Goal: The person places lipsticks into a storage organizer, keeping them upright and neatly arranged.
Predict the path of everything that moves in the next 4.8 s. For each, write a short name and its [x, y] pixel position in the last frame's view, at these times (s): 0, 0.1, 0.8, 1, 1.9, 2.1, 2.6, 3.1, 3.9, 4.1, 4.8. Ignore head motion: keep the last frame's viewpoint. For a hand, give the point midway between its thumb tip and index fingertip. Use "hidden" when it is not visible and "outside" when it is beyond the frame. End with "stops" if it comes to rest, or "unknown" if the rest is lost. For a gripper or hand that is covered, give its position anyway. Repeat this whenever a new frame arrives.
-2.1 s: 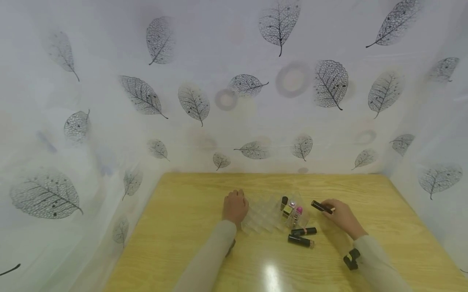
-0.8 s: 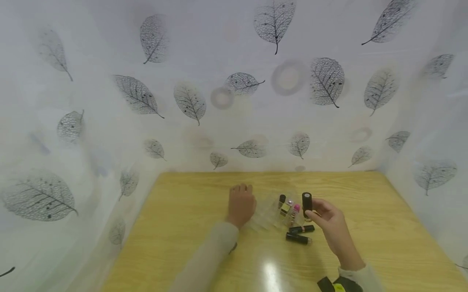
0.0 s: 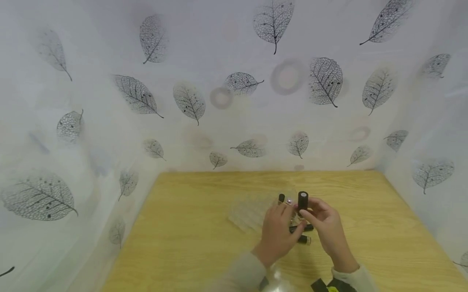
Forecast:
black lipstick with silver end: [303, 204] [304, 204] [299, 213] [299, 212] [305, 209] [307, 203] [291, 195] [279, 197] [276, 199] [276, 200] [277, 204]
left hand: [302, 216] [301, 214] [297, 206] [299, 206] [238, 189] [235, 192] [236, 196] stops
right hand: [300, 207] [302, 207] [299, 218] [298, 218] [303, 211] [305, 205] [289, 197] [277, 199] [275, 202] [274, 202] [281, 199]

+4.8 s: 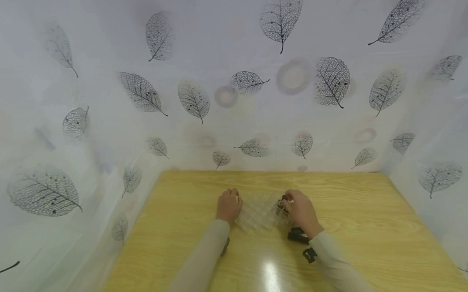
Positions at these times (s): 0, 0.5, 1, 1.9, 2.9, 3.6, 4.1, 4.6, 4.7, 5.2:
black lipstick with rose-gold band: [300, 230] [300, 230] [300, 230] [304, 231] [307, 229] [307, 217] stops
left hand: [238, 197] [238, 197] [238, 196] [238, 196] [238, 196] [238, 197] [242, 191] [297, 217] [298, 220] [299, 224]
right hand: [284, 200] [310, 210] [310, 230] [307, 237] [308, 234] [308, 220] [304, 217] stops

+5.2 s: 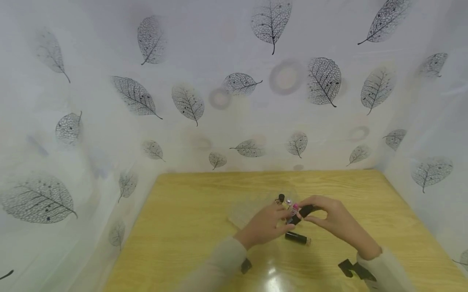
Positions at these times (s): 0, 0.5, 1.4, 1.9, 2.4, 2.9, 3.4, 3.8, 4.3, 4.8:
black lipstick with rose-gold band: [301, 215] [300, 207] [306, 204] [308, 198] [293, 201] [274, 200] [272, 204] [272, 208] stops
left hand: [295, 222] [298, 219] [256, 199] [240, 193] stops
right hand: [302, 213] [300, 207] [305, 205] [307, 199] [292, 200] [272, 202] [269, 206] [270, 208] [272, 208] [295, 217]

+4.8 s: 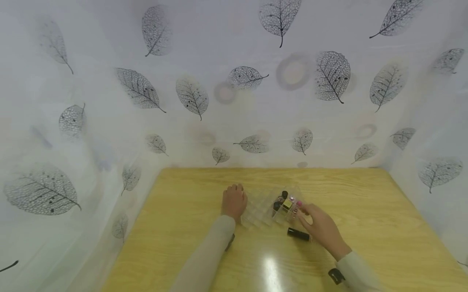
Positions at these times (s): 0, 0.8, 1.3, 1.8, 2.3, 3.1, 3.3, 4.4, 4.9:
black lipstick with clear pink end: [300, 234] [299, 233] [299, 233] [302, 229] [304, 218] [302, 212] [304, 212] stops
left hand: [243, 191] [242, 191] [242, 190] [242, 191] [242, 191] [241, 190] [242, 187] [297, 211] [297, 214]
right hand: [299, 215] [298, 234] [299, 236] [302, 231] [304, 220] [300, 212] stops

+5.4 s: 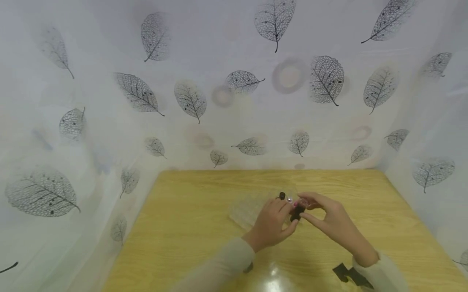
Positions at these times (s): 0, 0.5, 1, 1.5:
black lipstick with clear pink end: [298, 210] [298, 206] [300, 200] [287, 203]
left hand: [297, 216] [285, 208] [245, 190] [240, 191]
right hand: [301, 206] [300, 201] [302, 196] [287, 201]

